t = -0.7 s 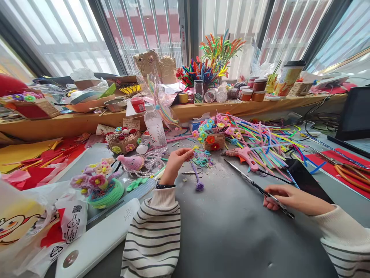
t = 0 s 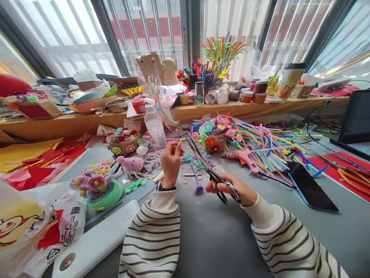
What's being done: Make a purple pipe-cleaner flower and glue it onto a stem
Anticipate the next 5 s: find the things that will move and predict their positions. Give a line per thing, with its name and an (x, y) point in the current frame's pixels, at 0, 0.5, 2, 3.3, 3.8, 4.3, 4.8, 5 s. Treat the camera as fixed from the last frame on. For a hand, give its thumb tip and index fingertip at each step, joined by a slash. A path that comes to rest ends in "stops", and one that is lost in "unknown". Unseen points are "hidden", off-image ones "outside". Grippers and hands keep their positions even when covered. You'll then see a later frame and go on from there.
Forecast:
large black-handled scissors: (210, 172) (207, 175) (199, 176) (242, 188) (251, 188) stops
small yellow pipe-cleaner piece: (182, 141) (187, 147) hidden hidden hidden hidden (186, 160) (195, 160)
left hand: (181, 145)/(181, 145) (187, 149)/(188, 150) (185, 160)/(188, 162) (186, 162)/(186, 163) (190, 164)/(189, 163) (186, 163)/(186, 163) (182, 160)/(184, 160) (192, 162)/(194, 162)
right hand: (218, 188)/(211, 190) (208, 190)/(206, 191) (201, 184)/(205, 192) (243, 198)/(258, 202) (256, 202)/(265, 202) (192, 174)/(199, 178) (195, 162)/(196, 170) (196, 157)/(195, 165)

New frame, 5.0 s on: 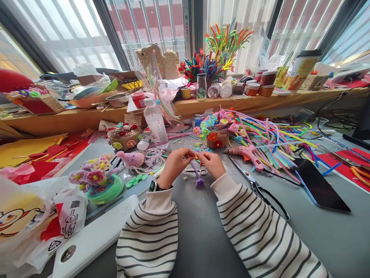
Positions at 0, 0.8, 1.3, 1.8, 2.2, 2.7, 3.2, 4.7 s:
left hand: (193, 157)/(195, 157) (199, 156)/(195, 162) (196, 152)/(192, 162) (198, 155)/(201, 154) (198, 155)/(199, 155) (199, 157)/(199, 159) (198, 154)/(200, 154) (199, 155)/(199, 153)
right hand: (196, 152)/(196, 161) (198, 156)/(197, 160) (200, 153)/(199, 157) (202, 153)/(199, 155) (201, 154)/(199, 156) (203, 155)/(202, 158) (204, 151)/(202, 154) (202, 152)/(202, 154)

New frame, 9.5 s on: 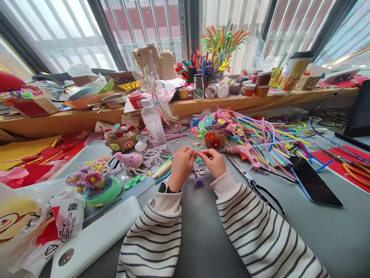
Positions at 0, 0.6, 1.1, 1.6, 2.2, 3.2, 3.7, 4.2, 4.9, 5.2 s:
small yellow pipe-cleaner piece: (197, 151) (198, 152) (192, 158) (196, 154) (194, 156) (198, 151) (199, 150) (191, 158) (190, 173) (196, 177)
purple pipe-cleaner flower with stem: (198, 181) (198, 182) (198, 180) (188, 157) (191, 153) (195, 152) (193, 150) (188, 148) stops
left hand: (197, 152)/(196, 158) (199, 164)/(190, 170) (193, 165)/(190, 170) (182, 144)/(183, 151) (187, 145)/(188, 148) (193, 150)/(191, 149) (190, 149)/(188, 148) (185, 147)/(183, 147) stops
right hand: (199, 153)/(199, 155) (200, 152)/(200, 154) (192, 159)/(193, 161) (199, 154)/(198, 155) (197, 156)/(195, 156) (201, 153)/(199, 152) (204, 151)/(202, 151) (194, 159)/(193, 160) (191, 172)/(191, 173) (193, 173)/(190, 173)

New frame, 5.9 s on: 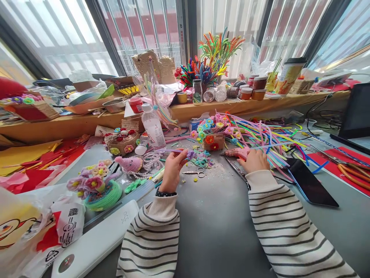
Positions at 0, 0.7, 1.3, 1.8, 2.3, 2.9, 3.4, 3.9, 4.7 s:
purple pipe-cleaner flower with stem: (190, 155) (191, 155) (190, 155) (190, 155) (192, 153) (198, 153) (201, 154) stops
pink hot glue gun: (242, 154) (243, 153) (242, 150) (245, 148) (242, 143) (235, 144) (234, 143) (234, 143) (238, 144)
left hand: (188, 151)/(184, 150) (189, 152)/(186, 151) (188, 151)/(184, 150) (188, 151)/(184, 150) (186, 149)/(185, 149) (193, 152)/(193, 152) (195, 153)/(194, 153) stops
right hand: (239, 158)/(251, 154) (240, 159)/(251, 155) (240, 158)/(250, 152) (243, 150)/(253, 150) (244, 146)/(246, 157) (230, 155)/(239, 151) (233, 154)/(239, 147) (234, 153)/(239, 146) (234, 153)/(242, 151)

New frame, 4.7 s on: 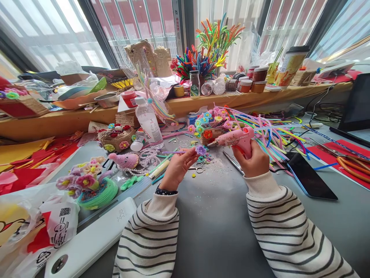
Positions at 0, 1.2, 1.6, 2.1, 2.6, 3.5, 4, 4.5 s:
purple pipe-cleaner flower with stem: (200, 151) (200, 151) (192, 159) (220, 177) (224, 178) (221, 181) (220, 180) (223, 183)
pink hot glue gun: (237, 138) (239, 136) (233, 139) (226, 137) (225, 137) (230, 137) stops
left hand: (194, 149)/(194, 151) (194, 149)/(194, 148) (189, 146)/(193, 152) (228, 162)/(221, 170) (239, 171)/(224, 173) (230, 165)/(219, 173) (228, 165)/(216, 174) (233, 167)/(220, 175)
right hand: (233, 147)/(241, 145) (234, 146)/(242, 143) (230, 147)/(238, 139) (230, 143)/(230, 133) (232, 145)/(231, 135) (232, 146)/(233, 138) stops

